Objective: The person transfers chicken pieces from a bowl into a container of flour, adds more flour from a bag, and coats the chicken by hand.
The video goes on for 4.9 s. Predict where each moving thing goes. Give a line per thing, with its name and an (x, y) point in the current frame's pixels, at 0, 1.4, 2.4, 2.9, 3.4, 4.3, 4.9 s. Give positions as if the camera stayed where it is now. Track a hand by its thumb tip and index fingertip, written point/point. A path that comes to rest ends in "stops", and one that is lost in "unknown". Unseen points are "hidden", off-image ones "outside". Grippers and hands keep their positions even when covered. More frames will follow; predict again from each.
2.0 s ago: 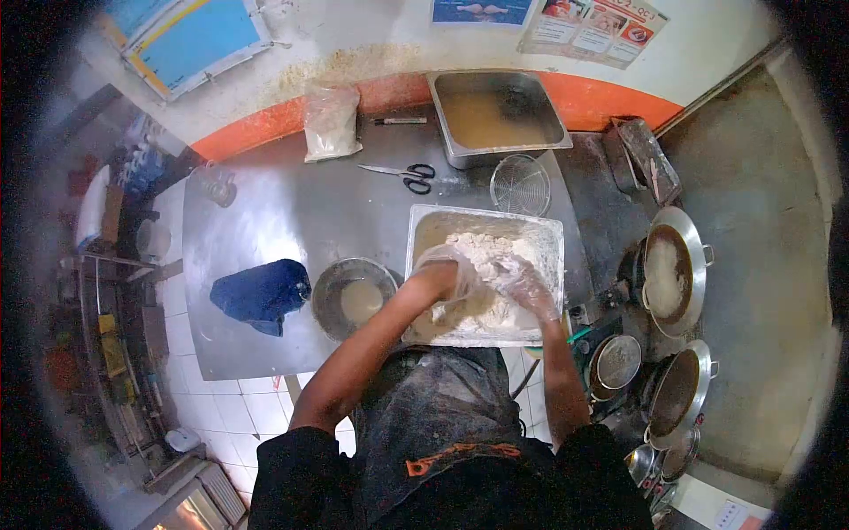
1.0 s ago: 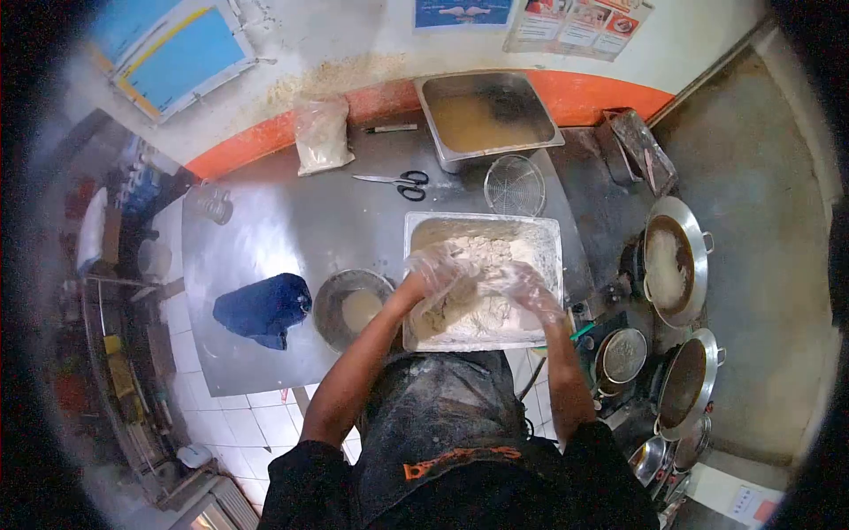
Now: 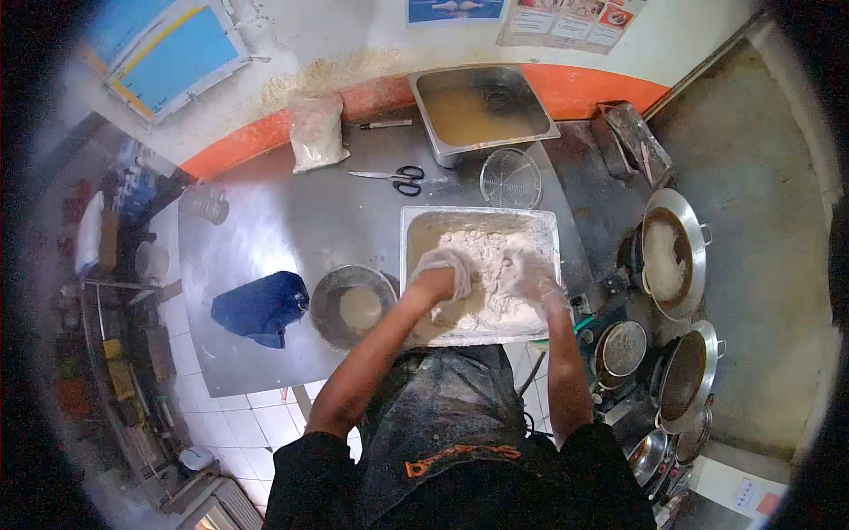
left hand: (470, 271)/(473, 253) (462, 289)/(460, 275) (461, 252)/(460, 239) (460, 261)/(459, 255) (469, 254)/(467, 248) (457, 260)/(457, 254) (474, 254)/(475, 257)
right hand: (507, 272)/(509, 255) (513, 292)/(509, 279) (521, 274)/(529, 269) (498, 273)/(500, 262) (502, 256)/(501, 255) (509, 268)/(516, 251) (495, 279)/(494, 276)

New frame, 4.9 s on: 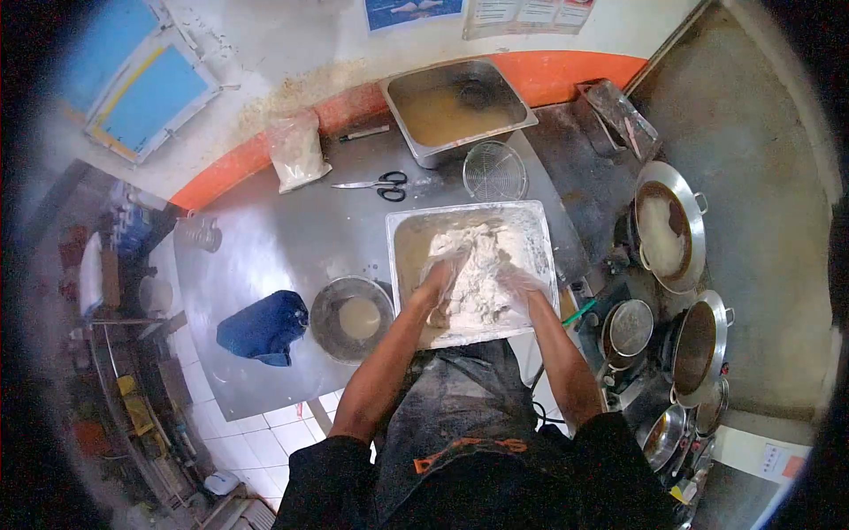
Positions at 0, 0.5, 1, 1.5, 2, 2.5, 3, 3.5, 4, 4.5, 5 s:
left hand: (466, 252)/(468, 254) (471, 253)/(470, 242) (460, 287)/(458, 284) (448, 265)/(442, 251) (474, 264)/(471, 251) (461, 288)/(454, 269) (449, 258)/(446, 254) (449, 257)/(450, 252) (444, 263)/(447, 257) (464, 259)/(460, 263) (463, 256)/(458, 257)
right hand: (492, 273)/(490, 270) (499, 257)/(508, 231) (493, 293)/(492, 287) (518, 276)/(516, 265) (503, 274)/(497, 266) (490, 284)/(486, 280) (510, 256)/(514, 244) (504, 257)/(503, 250) (500, 269)/(497, 257) (484, 256)/(493, 247) (503, 254)/(505, 246)

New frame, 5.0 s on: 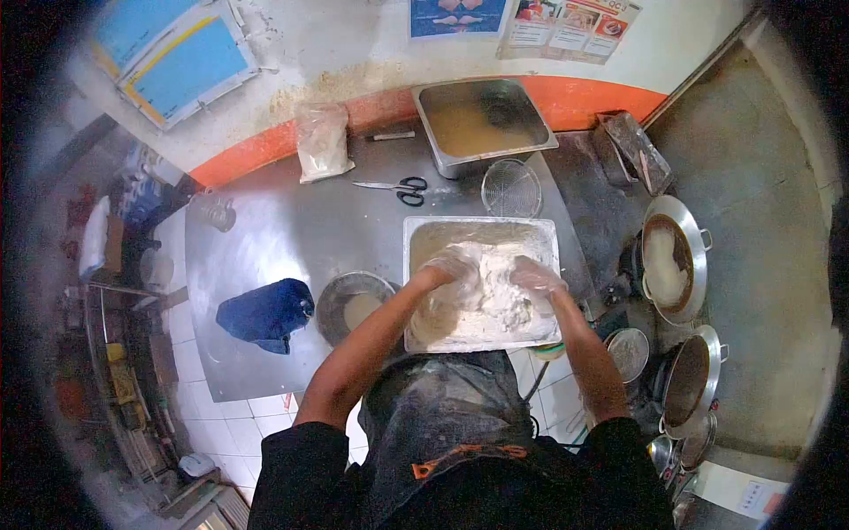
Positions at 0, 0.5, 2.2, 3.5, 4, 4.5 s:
flour-coated chicken pieces: (491, 276) (500, 263) (486, 275) (496, 279) (519, 268) (489, 285)
left hand: (472, 267)/(467, 268) (482, 249)/(483, 238) (456, 275)/(453, 270) (477, 272)/(469, 270) (498, 260)/(495, 255) (466, 289)/(470, 285)
right hand: (511, 269)/(514, 262) (517, 259)/(521, 248) (507, 278)/(507, 266) (522, 293)/(527, 293) (544, 260)/(547, 259) (520, 308)/(524, 304)

